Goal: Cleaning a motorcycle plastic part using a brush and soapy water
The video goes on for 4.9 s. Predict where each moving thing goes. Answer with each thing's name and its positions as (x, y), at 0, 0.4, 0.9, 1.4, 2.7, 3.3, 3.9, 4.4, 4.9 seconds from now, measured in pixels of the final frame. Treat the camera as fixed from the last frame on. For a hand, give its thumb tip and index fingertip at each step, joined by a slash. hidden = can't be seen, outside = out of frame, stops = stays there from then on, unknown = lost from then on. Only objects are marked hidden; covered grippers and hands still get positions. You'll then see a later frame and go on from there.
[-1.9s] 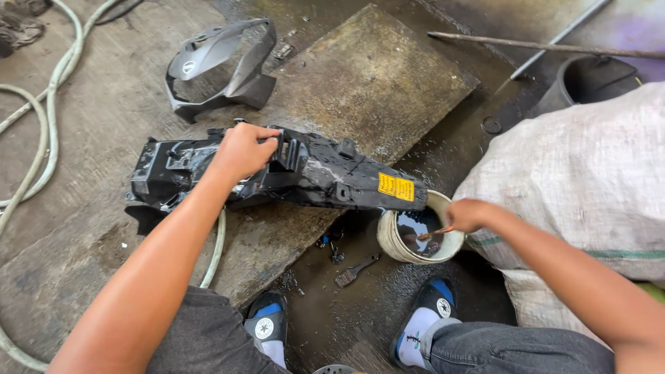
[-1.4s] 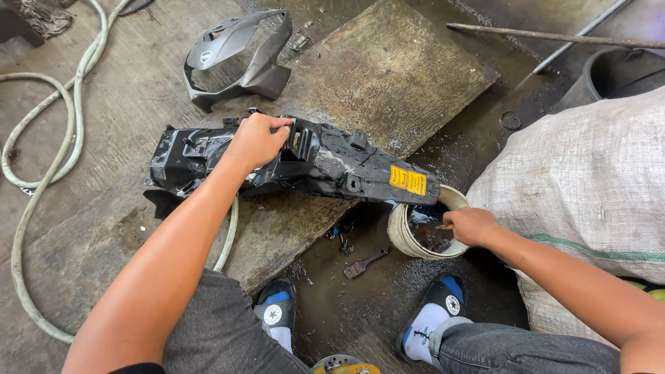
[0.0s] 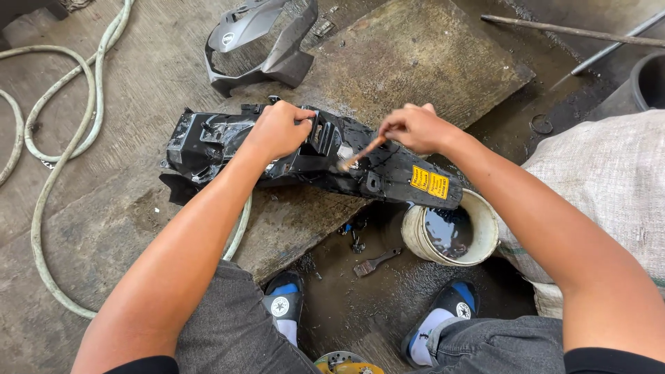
orange toothbrush: (363, 153) (365, 155) (375, 161) (385, 155) (412, 168) (406, 168) (413, 170) (398, 169) (414, 173)
right hand: (388, 136)/(384, 139) (386, 138)/(381, 141) (392, 141)/(390, 146) (407, 137)/(403, 142) (433, 163)/(428, 165) (426, 155)/(423, 157) (429, 151)/(427, 156) (407, 140)/(408, 145) (423, 150)/(424, 153)

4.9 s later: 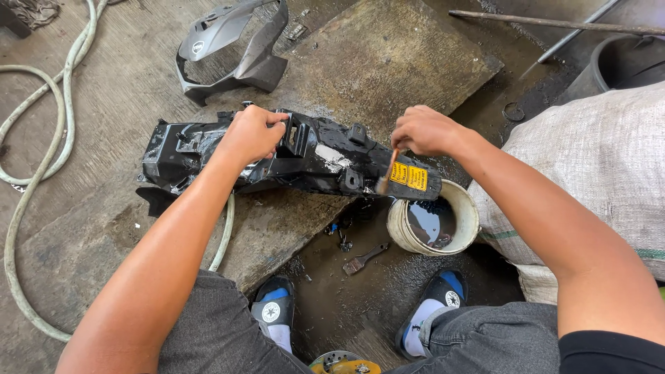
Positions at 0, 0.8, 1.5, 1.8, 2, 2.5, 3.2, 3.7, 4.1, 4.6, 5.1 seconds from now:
orange toothbrush: (390, 168) (384, 142) (380, 150) (381, 148) (382, 153) (380, 151) (402, 135) (383, 139) (390, 136) (384, 141) (383, 144)
right hand: (397, 145)/(398, 147) (401, 160)/(394, 159) (394, 165)/(393, 162) (395, 164)/(392, 157) (396, 166)/(393, 162) (392, 164)/(392, 161) (405, 163)/(411, 168) (390, 161)/(394, 168) (393, 166)/(394, 171) (396, 164)/(400, 165) (400, 163)/(404, 164)

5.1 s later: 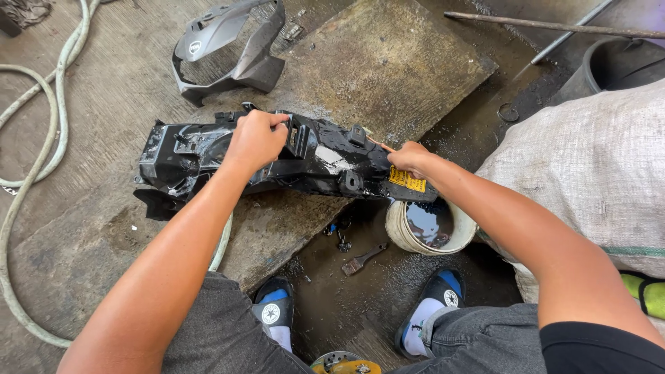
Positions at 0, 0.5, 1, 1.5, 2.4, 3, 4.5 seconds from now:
orange toothbrush: (379, 144) (383, 143) (394, 144) (392, 149) (420, 144) (439, 140) (392, 169)
yellow warning sticker: (398, 176) (396, 178) (397, 179) (395, 176) (412, 177) (447, 181) hidden
right hand: (397, 163)/(401, 163) (387, 161)/(393, 172) (398, 170)/(403, 175) (390, 167)/(395, 180) (415, 175)/(423, 177) (446, 175)/(448, 171) (405, 186)/(419, 192)

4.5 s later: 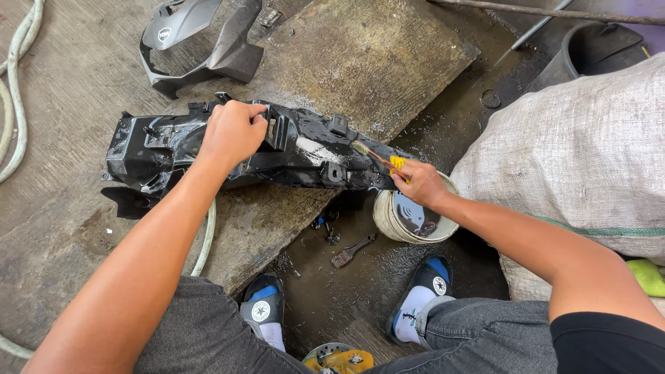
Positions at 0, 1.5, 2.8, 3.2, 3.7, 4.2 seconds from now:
orange toothbrush: (379, 159) (384, 137) (378, 138) (375, 137) (374, 137) (434, 101)
right hand: (393, 176)/(407, 182) (393, 159)/(392, 154) (404, 156)/(403, 151) (394, 153)/(395, 150) (397, 154)/(397, 149) (436, 124)/(433, 125)

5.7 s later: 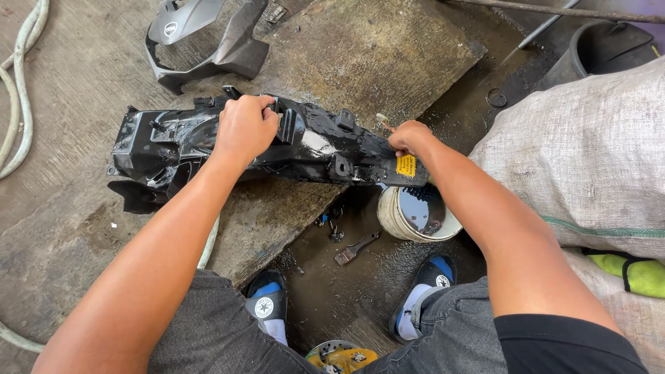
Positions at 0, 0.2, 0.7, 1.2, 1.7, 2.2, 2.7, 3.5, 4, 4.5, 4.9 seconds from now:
orange toothbrush: (389, 126) (388, 125) (388, 143) (389, 143) (386, 141) (384, 146) (384, 148) (396, 131) (397, 129) (397, 135) (410, 137)
right hand: (397, 150)/(401, 145) (394, 147)/(404, 147) (398, 160)/(394, 149) (398, 158)/(396, 153) (395, 155)/(395, 152) (399, 154)/(400, 153) (402, 154)/(407, 151) (399, 149)/(400, 158) (401, 150)/(404, 157) (398, 151)/(405, 163) (410, 162)/(415, 171)

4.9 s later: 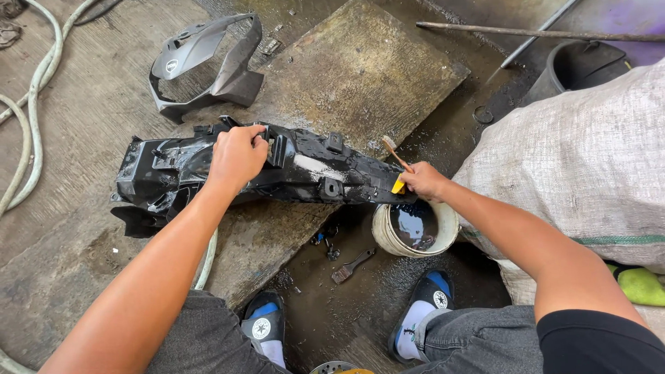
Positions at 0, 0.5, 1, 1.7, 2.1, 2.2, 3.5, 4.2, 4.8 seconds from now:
orange toothbrush: (399, 157) (413, 155) (460, 149) (430, 205) (409, 205) (417, 222) (355, 206) (396, 205) (393, 186)
yellow warning sticker: (399, 185) (412, 182) (458, 172) (391, 164) hidden hidden hidden hidden hidden
left hand: (258, 141)/(264, 132) (260, 141)/(267, 131) (255, 138)/(261, 131) (245, 137)/(253, 128) (249, 139)/(256, 130) stops
right hand: (400, 180)/(406, 189) (417, 176)/(425, 181) (457, 169)/(462, 174) (456, 197)/(443, 198) (419, 221)/(423, 220) (427, 229)/(430, 226) (357, 226)/(348, 232) (396, 221)/(396, 212) (394, 199)/(388, 191)

